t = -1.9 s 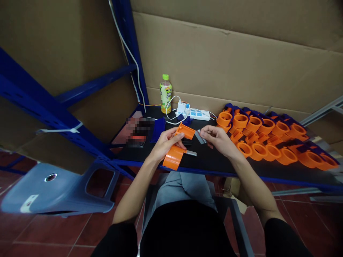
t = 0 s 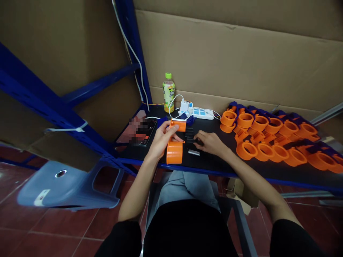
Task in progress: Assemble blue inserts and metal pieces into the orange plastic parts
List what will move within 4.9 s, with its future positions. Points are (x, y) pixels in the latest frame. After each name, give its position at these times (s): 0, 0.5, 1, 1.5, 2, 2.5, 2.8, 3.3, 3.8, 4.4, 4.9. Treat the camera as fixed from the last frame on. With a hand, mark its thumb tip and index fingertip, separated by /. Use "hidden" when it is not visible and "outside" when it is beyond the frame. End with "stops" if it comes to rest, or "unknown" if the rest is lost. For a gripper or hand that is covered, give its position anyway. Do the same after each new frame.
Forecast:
orange plastic dispenser body: (175, 145) (188, 152) (181, 150) (179, 148) (183, 146) (183, 146) (183, 147) (182, 148) (184, 150) (184, 141) (179, 139)
small metal blade: (178, 121) (188, 128) hidden hidden hidden hidden hidden hidden hidden hidden hidden
small black roller: (191, 141) (190, 132) (185, 126) (181, 125) (181, 124) hidden hidden hidden hidden hidden hidden
small blue insert: hidden hidden hidden hidden (192, 118) (184, 125) (182, 125) (181, 127) (182, 128) (179, 120) (163, 121)
left hand: (181, 126)/(177, 125) (197, 137)/(189, 134) (182, 125)/(180, 127) (178, 122)/(184, 129) (179, 122)/(182, 128) (177, 123)/(174, 127) (180, 123)/(176, 127) (179, 124)/(174, 129) (180, 124)/(175, 127) (182, 124)/(179, 128) (169, 118)/(176, 121)
right hand: (196, 143)/(195, 140) (195, 135)/(194, 132) (195, 126)/(188, 121) (197, 122)/(193, 119) (196, 119)/(194, 117) (186, 129)/(182, 126) (186, 130)/(181, 126) (185, 133)/(180, 129) (183, 132)/(180, 126) (184, 129)/(180, 123) (191, 128)/(186, 126)

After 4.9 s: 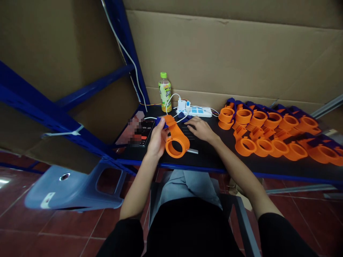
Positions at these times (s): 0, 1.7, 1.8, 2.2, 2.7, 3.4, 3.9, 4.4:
orange plastic dispenser body: (175, 138) (167, 140) (169, 140) (174, 137) (172, 137) (174, 134) stops
small blue insert: (159, 121) (153, 121) (154, 121) (154, 122) (156, 124) (165, 131) (169, 134) (157, 126)
blue plastic cover plate: hidden hidden hidden (173, 123) (174, 123) (183, 129) (186, 132) (176, 125)
left hand: (164, 117)/(172, 120) (152, 116)/(169, 118) (152, 115)/(170, 118) (158, 119)/(165, 116) (159, 120)/(165, 116) (175, 131)/(169, 118) (181, 137)/(173, 118) (168, 122)/(167, 122)

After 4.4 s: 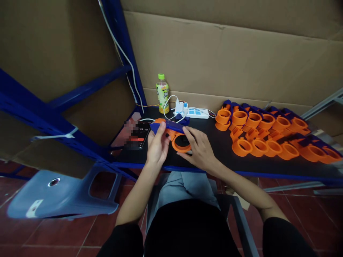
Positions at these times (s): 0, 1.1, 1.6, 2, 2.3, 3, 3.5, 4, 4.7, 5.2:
orange plastic dispenser body: (176, 137) hidden hidden hidden hidden (298, 150) stops
orange plastic dispenser body: (288, 150) (288, 150) (288, 150) (288, 150) (288, 150) (230, 142) (174, 141) (171, 141) (176, 146) (176, 147)
small metal blade: hidden hidden hidden hidden hidden hidden hidden (188, 150) (193, 130) (196, 132)
left hand: (167, 124)/(165, 124) (171, 126)/(175, 127) (173, 128)/(176, 128) (173, 128)/(177, 128) (173, 128)/(176, 128) (201, 146)/(204, 136) (166, 121)/(169, 120) (167, 120)/(170, 122) (175, 124)/(181, 123) (178, 129)/(183, 123)

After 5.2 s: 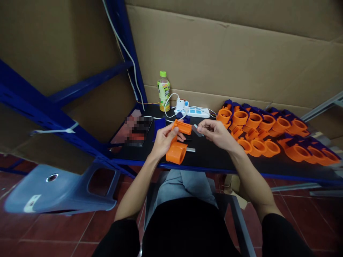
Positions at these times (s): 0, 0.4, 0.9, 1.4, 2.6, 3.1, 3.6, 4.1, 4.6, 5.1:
orange plastic dispenser body: (177, 145) (178, 146) (178, 149) (183, 153) (171, 141) (173, 140) (184, 147) (174, 142) stops
small metal blade: (197, 131) (196, 128) (194, 128) (193, 130) (171, 116) (171, 116) (185, 125) hidden hidden hidden
small black roller: hidden hidden hidden hidden hidden hidden (186, 128) (174, 120) stops
left hand: (179, 127)/(184, 122) (182, 129)/(185, 124) (184, 130)/(185, 126) (192, 136)/(192, 132) (170, 119)/(170, 123) (171, 120)/(170, 122) (188, 132)/(182, 126) (172, 120)/(171, 123) (172, 120)/(170, 123) (170, 120)/(166, 124)
right hand: (196, 128)/(199, 133) (194, 130)/(202, 133) (195, 130)/(201, 132) (194, 131)/(200, 134) (192, 142)/(194, 136) (199, 129)/(199, 126) (189, 131)/(193, 131) (192, 121)/(190, 119) (185, 121)/(184, 120) (191, 118)/(190, 117)

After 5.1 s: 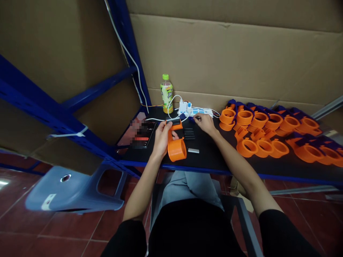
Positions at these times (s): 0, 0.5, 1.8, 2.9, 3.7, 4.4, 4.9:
orange plastic dispenser body: (176, 144) (179, 145) (180, 144) (182, 144) (168, 138) (174, 136) (177, 138)
small blue insert: (192, 119) (192, 114) (178, 122) (177, 123) (154, 116) (157, 118) (162, 120)
blue plastic cover plate: hidden hidden hidden hidden hidden (178, 115) (180, 123)
left hand: (173, 122)/(169, 126) (176, 122)/(173, 126) (170, 120)/(169, 125) (170, 120)/(170, 124) (157, 114)/(169, 117) (159, 115)/(171, 118) (166, 119)/(171, 120)
right hand: (195, 119)/(194, 118) (196, 115)/(195, 114) (180, 125)/(177, 124) (180, 128)/(177, 127) (171, 128)/(171, 123) (182, 115)/(179, 111) (178, 131)/(180, 124)

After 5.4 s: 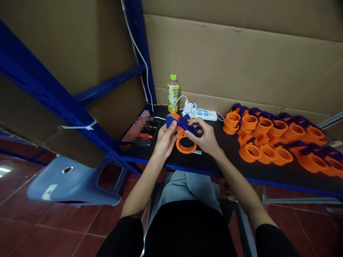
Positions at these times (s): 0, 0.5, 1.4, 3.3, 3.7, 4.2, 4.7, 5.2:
orange plastic dispenser body: (184, 138) (185, 138) (195, 139) (298, 158) (299, 158) (302, 158) stops
orange plastic dispenser body: (282, 155) (282, 155) (282, 155) (282, 155) (287, 155) (272, 149) (183, 141) (183, 144)
small blue insert: (170, 122) (176, 133) (181, 128) hidden hidden hidden hidden hidden
blue plastic cover plate: (188, 126) (193, 136) (193, 129) hidden hidden hidden hidden hidden
left hand: (176, 120)/(178, 121) (186, 135)/(180, 118) (187, 128)/(183, 124) (187, 129)/(188, 127) (187, 129)/(189, 128) (201, 140)/(201, 130) (181, 123)/(180, 123) (184, 125)/(184, 125)
right hand: (185, 133)/(188, 127) (189, 131)/(190, 123) (197, 154)/(201, 132) (296, 152)/(295, 148) (283, 149)/(282, 146) (257, 147)/(255, 142) (198, 154)/(196, 152) (199, 154)/(198, 155)

